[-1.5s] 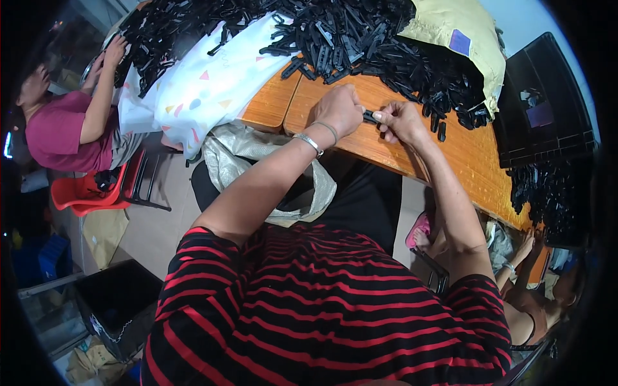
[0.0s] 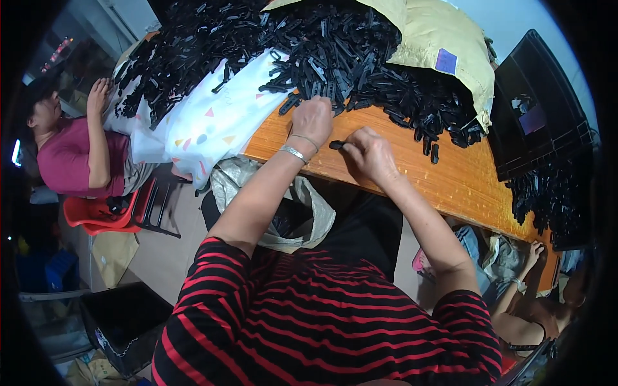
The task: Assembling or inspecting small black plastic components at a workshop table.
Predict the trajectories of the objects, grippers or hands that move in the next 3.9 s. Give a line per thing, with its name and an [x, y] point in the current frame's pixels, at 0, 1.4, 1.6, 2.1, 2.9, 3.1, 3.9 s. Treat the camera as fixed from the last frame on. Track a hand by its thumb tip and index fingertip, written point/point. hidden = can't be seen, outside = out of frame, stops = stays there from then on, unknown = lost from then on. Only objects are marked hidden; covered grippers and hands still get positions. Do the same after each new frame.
black plastic clip base: [339, 146] [344, 144] [350, 143] [361, 144] [352, 143] [343, 155] hidden
black plastic clip lever: hidden [345, 139] [350, 140] [360, 141] [352, 141] [343, 153] hidden
left hand: [332, 111]/[327, 109] [336, 134]/[325, 134] [340, 132]/[331, 132] [349, 131]/[342, 131] [343, 136]/[334, 135] [339, 145]/[330, 140] [278, 208]/[275, 197]
right hand: [349, 144]/[352, 140] [345, 136]/[359, 139] [350, 136]/[362, 139] [361, 136]/[370, 141] [352, 138]/[365, 142] [349, 148]/[360, 151] [408, 139]/[417, 133]

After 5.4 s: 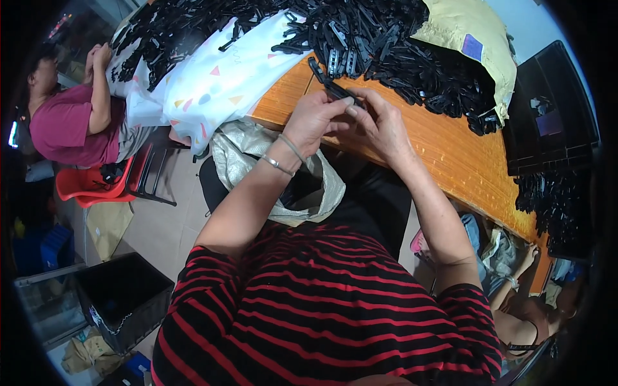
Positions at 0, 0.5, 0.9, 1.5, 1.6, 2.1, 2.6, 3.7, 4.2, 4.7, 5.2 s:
black plastic clip lever: [344, 95] [350, 108] [349, 109] [347, 111] [347, 113] hidden hidden hidden hidden hidden hidden
black plastic clip base: hidden hidden hidden hidden hidden hidden [373, 113] [351, 116] [349, 118] [332, 149] hidden
black plastic clip lever: [316, 68] [316, 68] [316, 68] [316, 68] [316, 68] [316, 68] [321, 75] [357, 109] [351, 113] [333, 148] hidden
left hand: [347, 98]/[348, 101] [344, 96]/[339, 96] [341, 99]/[334, 99] [339, 104]/[328, 103] [338, 106]/[327, 105] [300, 126]/[297, 121] [313, 76]/[318, 69] [347, 98]/[343, 100] [342, 107]/[331, 106] [322, 135]/[312, 132] [324, 69]/[333, 63]
right hand: [351, 105]/[353, 94] [359, 107]/[366, 114] [356, 107]/[363, 114] [354, 108]/[364, 115] [352, 109]/[363, 115] [405, 99]/[410, 94] [375, 108]/[384, 108] [367, 103]/[369, 110] [358, 108]/[365, 116] [362, 126]/[373, 131] [390, 91]/[389, 81]

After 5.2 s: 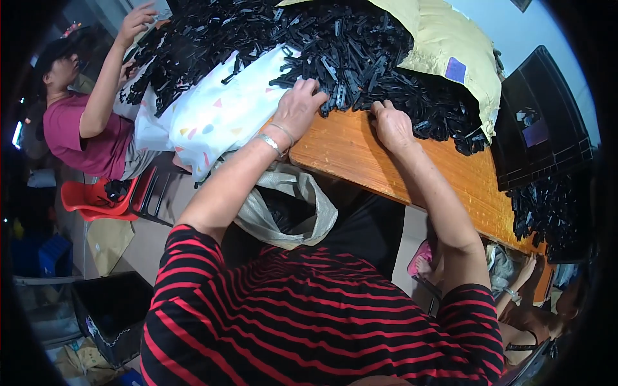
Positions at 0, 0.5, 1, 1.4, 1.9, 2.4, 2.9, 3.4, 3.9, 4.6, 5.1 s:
black plastic clip base: hidden [357, 143] [346, 141] [355, 144] [354, 146] [344, 163] hidden hidden hidden hidden hidden
black plastic clip lever: hidden hidden [330, 119] [360, 136] [357, 142] [344, 160] hidden hidden hidden hidden hidden
black plastic clip base: hidden hidden hidden hidden hidden hidden [387, 126] [344, 139] [351, 139] [354, 139] hidden
left hand: [316, 102]/[324, 96] [321, 113]/[322, 106] [353, 117]/[338, 116] [356, 125]/[351, 125] [351, 135]/[345, 134] [334, 155]/[326, 152] [331, 111]/[323, 105] [341, 108]/[331, 101] [349, 112]/[344, 113] [346, 129]/[338, 127] [311, 153]/[306, 146]
right hand: [378, 120]/[377, 110] [363, 135]/[367, 138] [357, 135]/[362, 136] [368, 133]/[367, 138] [361, 138]/[368, 146] [360, 152]/[371, 157] [392, 130]/[395, 126] [353, 144]/[355, 141] [366, 127]/[364, 131] [360, 132]/[368, 139] [362, 141]/[368, 143]

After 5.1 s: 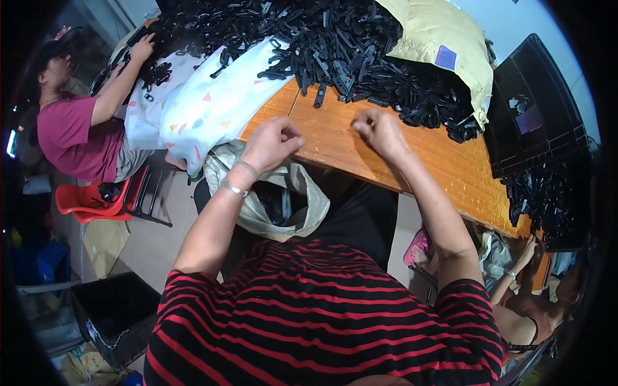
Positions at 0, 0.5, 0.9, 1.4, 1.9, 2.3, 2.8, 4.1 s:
black plastic clip base: hidden [349, 101] [354, 122] [341, 130] [338, 131] [338, 131] [339, 132] hidden
black plastic clip lever: [320, 96] [322, 102] [323, 107] [320, 119] [338, 123] [340, 126] [338, 129] hidden
left hand: [300, 144]/[296, 137] [325, 98]/[323, 93] [321, 109]/[317, 104] [321, 115]/[317, 110] [336, 111]/[332, 110] [334, 120]/[327, 119] [331, 123]/[322, 121] [312, 97]/[302, 88]
right hand: [352, 130]/[358, 132] [362, 101]/[360, 96] [356, 126]/[355, 119] [348, 138]/[349, 130] [348, 122]/[351, 121] [347, 123]/[351, 128] [344, 126]/[354, 132] [329, 117]/[336, 107]

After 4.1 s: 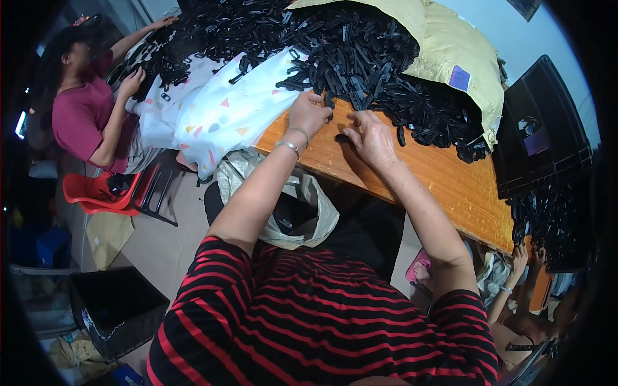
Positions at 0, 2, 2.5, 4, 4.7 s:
black plastic clip base: hidden [398, 131] [349, 142] [330, 175] hidden
black plastic clip lever: hidden [332, 107] [334, 116] [331, 173] hidden
left hand: [330, 109]/[320, 99] [308, 139]/[305, 135] [327, 111]/[331, 106] [327, 157]/[317, 154] [351, 105]/[356, 102]
right hand: [346, 130]/[352, 121] [396, 136]/[403, 129] [357, 135]/[358, 130] [365, 151]/[376, 158] [390, 130]/[392, 119]

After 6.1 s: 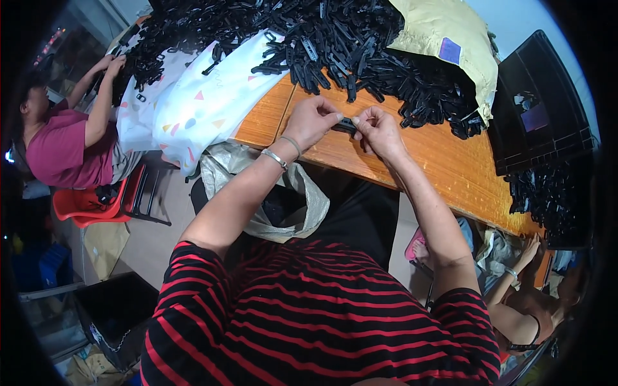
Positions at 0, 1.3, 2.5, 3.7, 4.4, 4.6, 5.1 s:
black plastic clip lever: hidden hidden [331, 100] [338, 110] [349, 122] [348, 122] hidden
left hand: [341, 117]/[334, 116] [297, 152]/[292, 149] [327, 106]/[326, 101] [323, 105]/[327, 100] [341, 114]/[335, 112] [340, 115]/[333, 114] [280, 157]/[278, 156]
right hand: [354, 118]/[359, 123] [376, 106]/[382, 106] [351, 129]/[357, 125] [361, 115]/[364, 108] [357, 121]/[360, 126] [356, 121]/[361, 128] [398, 160]/[399, 166]

